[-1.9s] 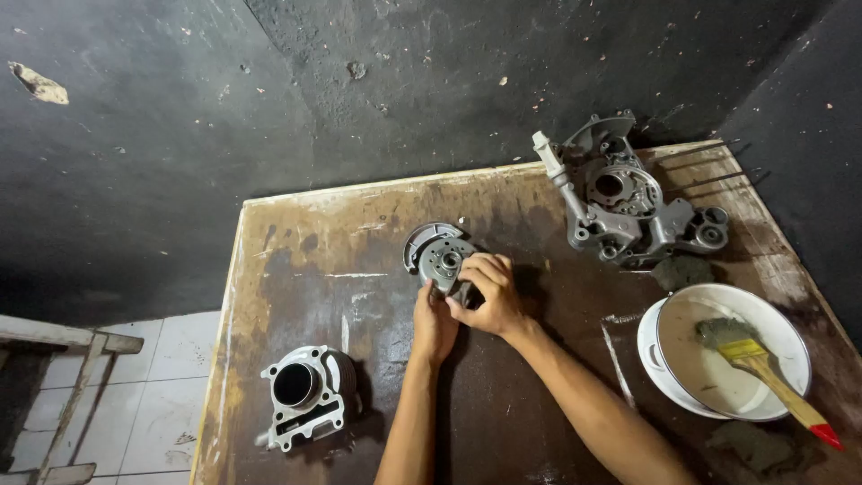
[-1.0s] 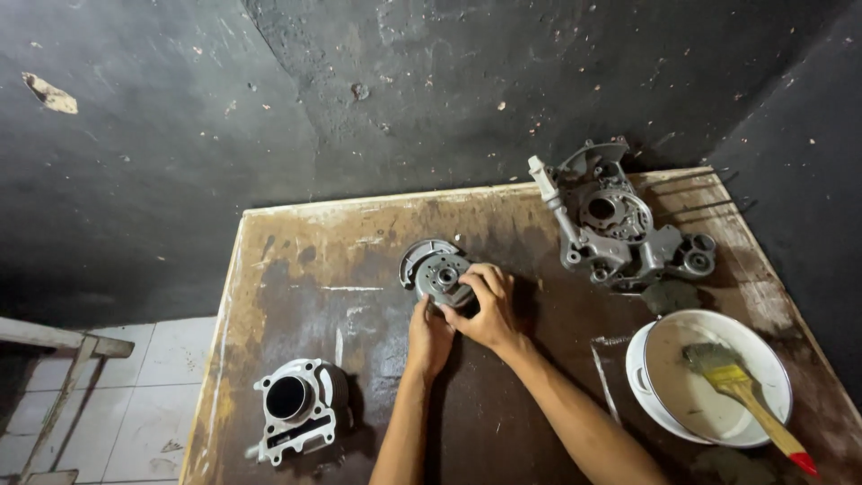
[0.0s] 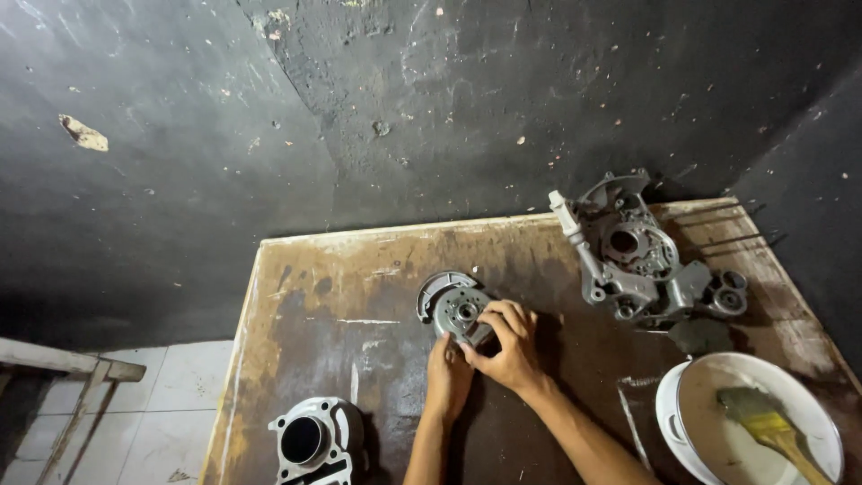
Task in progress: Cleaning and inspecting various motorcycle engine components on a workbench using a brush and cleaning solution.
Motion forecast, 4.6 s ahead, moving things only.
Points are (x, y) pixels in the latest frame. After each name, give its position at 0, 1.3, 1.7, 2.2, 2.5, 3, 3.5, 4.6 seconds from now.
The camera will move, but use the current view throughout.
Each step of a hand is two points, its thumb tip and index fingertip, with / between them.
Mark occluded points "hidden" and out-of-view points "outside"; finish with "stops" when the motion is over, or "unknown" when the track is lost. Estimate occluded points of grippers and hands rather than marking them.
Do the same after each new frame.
right hand: (463, 346)/(481, 321) (467, 353)/(485, 326) (465, 354)/(479, 330) (465, 352)/(481, 321) (465, 354)/(479, 327) (478, 361)/(486, 321) (476, 358)/(488, 316) (477, 366)/(482, 330)

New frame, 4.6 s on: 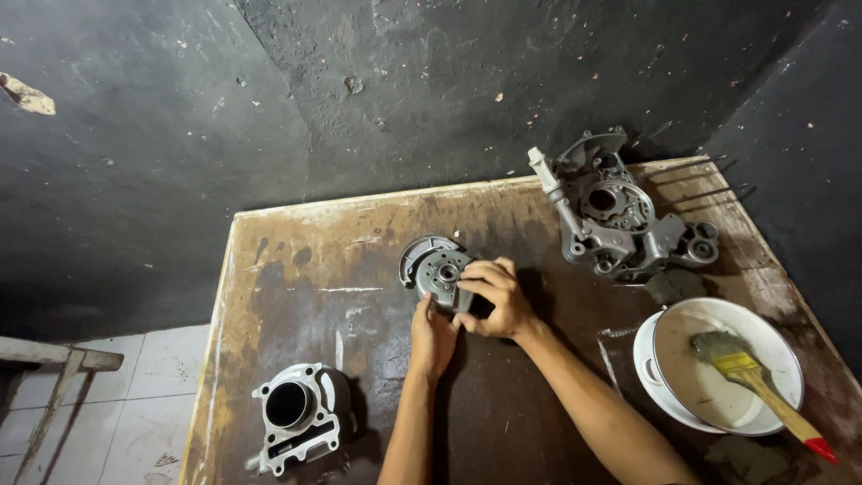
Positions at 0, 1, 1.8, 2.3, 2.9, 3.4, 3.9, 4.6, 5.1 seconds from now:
folded gray sandpaper: (462, 299) (461, 301) (468, 287) (467, 280) (467, 282) (463, 299) (470, 286) (470, 282) (463, 298)
right hand: (458, 319)/(462, 286) (457, 310)/(461, 287) (462, 299)/(468, 275) (462, 291)/(470, 270) (455, 308)/(467, 272) (453, 314)/(461, 284) (454, 309)/(467, 274) (454, 303)/(467, 271) (450, 311)/(458, 285)

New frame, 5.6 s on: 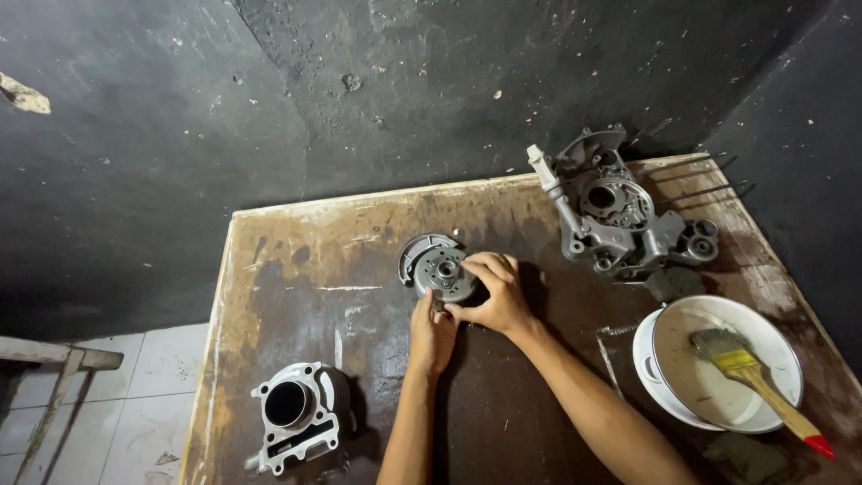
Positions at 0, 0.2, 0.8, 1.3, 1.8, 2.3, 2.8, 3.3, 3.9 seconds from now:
folded gray sandpaper: (466, 275) (464, 292) (461, 301) (466, 280) (451, 301) (463, 278) (451, 295) (452, 281) (447, 272)
right hand: (452, 305)/(464, 266) (452, 309)/(459, 281) (450, 312)/(456, 286) (452, 306)/(462, 269) (455, 311)/(456, 285) (452, 309)/(467, 269) (452, 314)/(458, 287) (458, 306)/(462, 280) (456, 302)/(463, 271)

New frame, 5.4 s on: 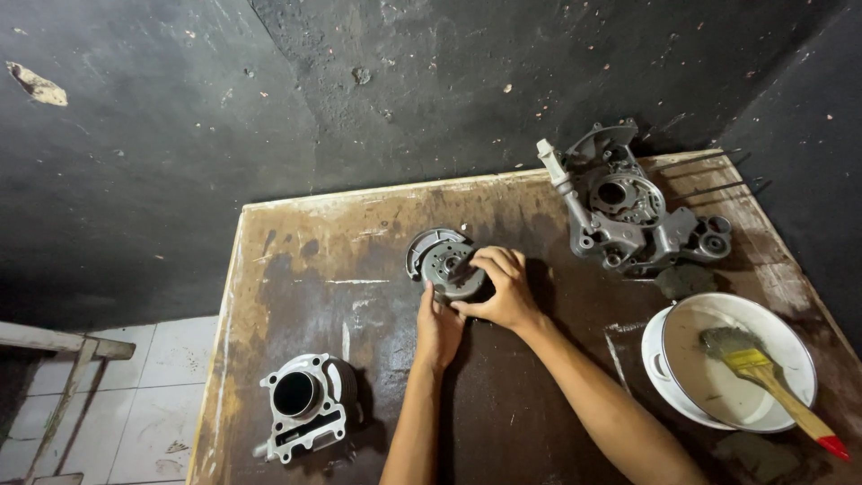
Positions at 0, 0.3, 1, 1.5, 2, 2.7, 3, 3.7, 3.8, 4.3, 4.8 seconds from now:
folded gray sandpaper: (461, 268) (461, 269) (460, 264) (459, 288) (463, 264) (462, 284) (470, 271) (464, 285) (452, 296) (451, 291) (465, 280)
right hand: (457, 302)/(472, 265) (457, 304)/(472, 265) (456, 304)/(469, 263) (457, 306)/(466, 277) (457, 303)/(473, 267) (455, 302)/(471, 273) (457, 300)/(472, 268) (459, 302)/(470, 272) (460, 305)/(461, 285) (462, 302)/(462, 281) (461, 302)/(472, 268)

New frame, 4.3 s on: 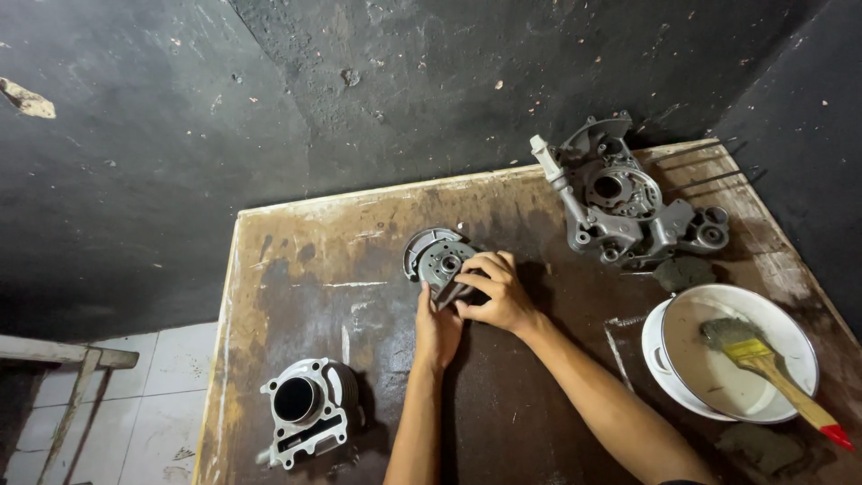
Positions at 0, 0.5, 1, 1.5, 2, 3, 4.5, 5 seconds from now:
folded gray sandpaper: (450, 292) (463, 281) (453, 300) (461, 290) (452, 300) (461, 291) (466, 287) (457, 296)

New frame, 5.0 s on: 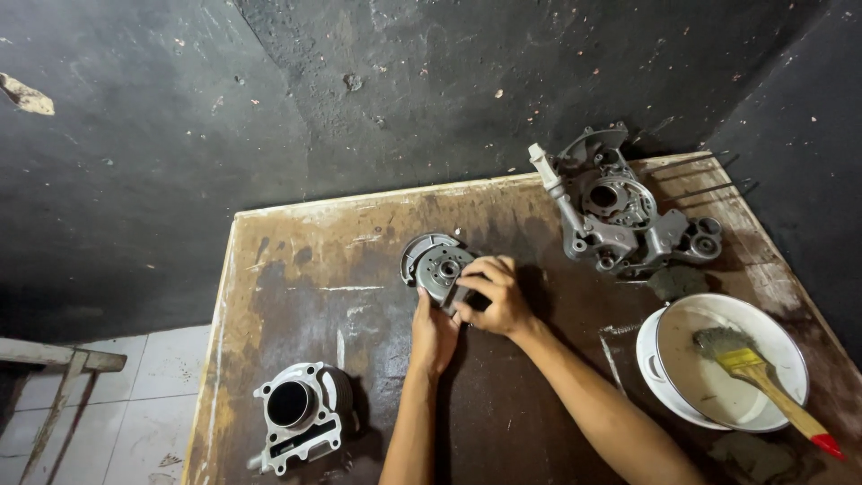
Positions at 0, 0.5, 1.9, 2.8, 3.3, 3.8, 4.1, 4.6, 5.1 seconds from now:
folded gray sandpaper: (455, 299) (466, 291) (478, 285) (454, 299) (467, 281) (454, 298) (462, 289) (453, 297) (465, 280)
right hand: (455, 304)/(461, 282) (461, 292)/(468, 279) (467, 281)/(473, 275) (457, 302)/(459, 287) (469, 280)/(470, 273) (456, 297)/(459, 287) (463, 288)/(466, 279) (457, 299)/(460, 288) (471, 278)/(472, 274)

